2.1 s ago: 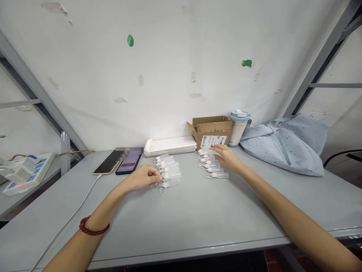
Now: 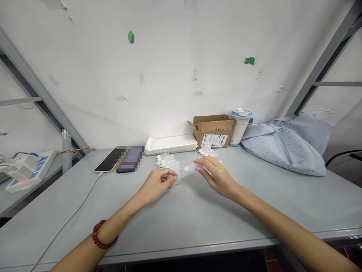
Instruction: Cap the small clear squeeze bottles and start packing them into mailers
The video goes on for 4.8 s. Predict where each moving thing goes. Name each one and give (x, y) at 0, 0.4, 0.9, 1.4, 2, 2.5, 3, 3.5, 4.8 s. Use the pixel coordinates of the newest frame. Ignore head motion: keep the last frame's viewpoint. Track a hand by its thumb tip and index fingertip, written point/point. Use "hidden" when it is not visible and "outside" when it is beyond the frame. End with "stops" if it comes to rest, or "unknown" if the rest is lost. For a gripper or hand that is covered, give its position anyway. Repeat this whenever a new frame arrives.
small clear squeeze bottle: (192, 167) (192, 167) (189, 172) (189, 173) (188, 181) (188, 180) (189, 175) (189, 179) (189, 175)
left hand: (178, 177)/(178, 180) (178, 177)/(177, 180) (179, 178)/(179, 181) (179, 179)/(179, 182) (179, 187)/(181, 192) (179, 184)/(180, 189) (178, 179)/(178, 183) (177, 183)/(177, 190) (177, 179)/(179, 181)
right hand: (199, 168)/(193, 164) (199, 169)/(193, 164) (197, 173)/(191, 168) (196, 173)/(191, 169) (194, 180)/(190, 177) (192, 180)/(188, 178) (194, 175)/(190, 172) (192, 179)/(188, 180) (194, 176)/(189, 174)

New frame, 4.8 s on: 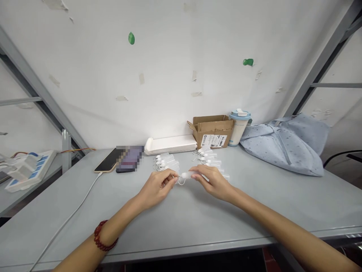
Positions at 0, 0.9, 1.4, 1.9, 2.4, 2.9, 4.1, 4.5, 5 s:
small clear squeeze bottle: (188, 175) (189, 177) (188, 175) (166, 152) (165, 156) stops
small clear squeeze bottle: hidden hidden hidden hidden (206, 150) (206, 150) (206, 150) (207, 146) (195, 159)
left hand: (177, 179)/(179, 181) (177, 182)/(180, 185) (176, 180)/(178, 181) (157, 159)/(157, 161) (157, 160)/(158, 162) (156, 159)/(158, 158) (165, 166)/(170, 165) (167, 167)/(171, 166) (170, 170)/(173, 166)
right hand: (193, 175)/(188, 174) (193, 177)/(187, 177) (193, 176)/(188, 175) (197, 170)/(193, 162) (208, 160)/(202, 157) (208, 159)/(206, 155) (210, 151)/(204, 148) (210, 148)/(206, 145) (201, 159)/(197, 156)

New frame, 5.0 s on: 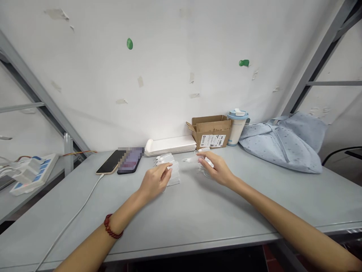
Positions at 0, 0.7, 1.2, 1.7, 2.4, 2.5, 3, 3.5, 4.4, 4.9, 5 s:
small clear squeeze bottle: (193, 159) (188, 167) (189, 167) (189, 169) (187, 178) (187, 178) (187, 179) (188, 175) (186, 177) (174, 158) (163, 151)
left hand: (170, 171)/(173, 166) (175, 168)/(175, 176) (177, 170)/(175, 179) (178, 171)/(175, 181) (180, 182)/(179, 189) (181, 182)/(179, 189) (180, 183)/(180, 189) (178, 176)/(179, 185) (179, 181)/(178, 187) (164, 163)/(164, 166) (156, 157)/(156, 160)
right hand: (200, 159)/(196, 156) (197, 166)/(191, 162) (196, 167)/(191, 164) (196, 167)/(191, 165) (192, 174)/(189, 176) (192, 174)/(189, 176) (192, 175)/(188, 175) (194, 171)/(191, 176) (193, 175)/(189, 177) (194, 167)/(193, 165) (198, 163)/(198, 162)

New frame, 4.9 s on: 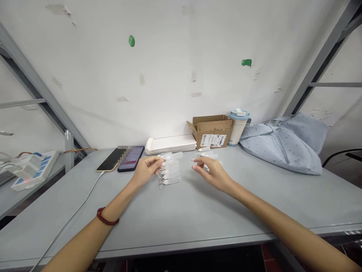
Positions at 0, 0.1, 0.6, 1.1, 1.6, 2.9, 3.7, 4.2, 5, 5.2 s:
small clear squeeze bottle: (174, 156) (163, 149) (165, 153) stops
small clear squeeze bottle: hidden hidden hidden hidden (216, 173) (199, 191) (197, 185) (201, 170) (195, 176) (195, 176)
left hand: (164, 161)/(164, 165) (156, 155)/(156, 159) (156, 157)/(157, 157) (154, 158)/(156, 155) (153, 157)/(155, 153) (182, 185)/(187, 182) (179, 179)/(183, 180) (179, 176)/(181, 177) (184, 177)/(183, 183) (183, 177)/(183, 183)
right hand: (194, 166)/(193, 164) (198, 162)/(198, 161) (204, 162)/(204, 163) (203, 163)/(204, 164) (212, 172)/(214, 172) (194, 187)/(195, 183) (193, 187)/(191, 186) (197, 170)/(194, 171) (192, 176)/(189, 175) (192, 176)/(189, 176)

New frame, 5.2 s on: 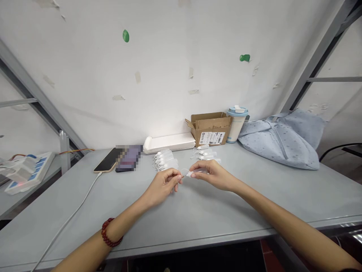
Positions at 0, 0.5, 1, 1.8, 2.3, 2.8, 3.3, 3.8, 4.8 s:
small clear squeeze bottle: (195, 174) (193, 176) (192, 178) (192, 175) (181, 183) (174, 185) stops
small clear squeeze bottle: hidden hidden hidden hidden (216, 168) (216, 168) (216, 168) (214, 169) (191, 172)
left hand: (183, 176)/(183, 181) (183, 178)/(182, 183) (182, 181)/(182, 186) (182, 177)/(181, 184) (170, 188)/(168, 195) (162, 191)/(159, 197) (161, 191)/(156, 196) (160, 187)/(156, 193) (176, 172)/(178, 177)
right hand: (192, 175)/(189, 174) (189, 178)/(187, 178) (187, 180)/(185, 179) (189, 176)/(186, 175) (189, 185)/(184, 181) (194, 177)/(189, 176) (215, 167)/(216, 166) (215, 171)/(217, 173) (195, 168)/(191, 172)

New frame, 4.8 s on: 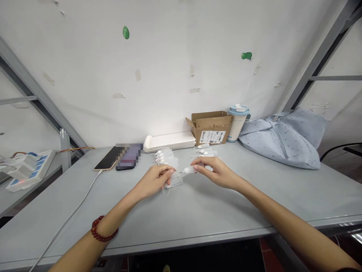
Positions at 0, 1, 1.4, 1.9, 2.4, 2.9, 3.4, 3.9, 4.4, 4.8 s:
small clear squeeze bottle: (191, 170) (190, 170) (190, 170) (190, 170) (189, 172) (189, 178) (188, 180) (187, 177) (180, 173) (174, 175)
left hand: (176, 171)/(178, 175) (178, 176)/(179, 181) (178, 175)/(178, 181) (178, 175)/(178, 182) (178, 176)/(178, 184) (180, 183)/(180, 189) (180, 185)/(179, 192) (177, 173)/(177, 185) (171, 175)/(167, 182) (165, 176)/(158, 184)
right hand: (195, 166)/(191, 170) (194, 168)/(189, 169) (194, 167)/(189, 169) (194, 168)/(189, 170) (193, 169)/(189, 173) (190, 172)/(187, 178) (189, 175)/(185, 181) (190, 172)/(186, 179) (187, 176)/(184, 175) (187, 179)/(181, 176)

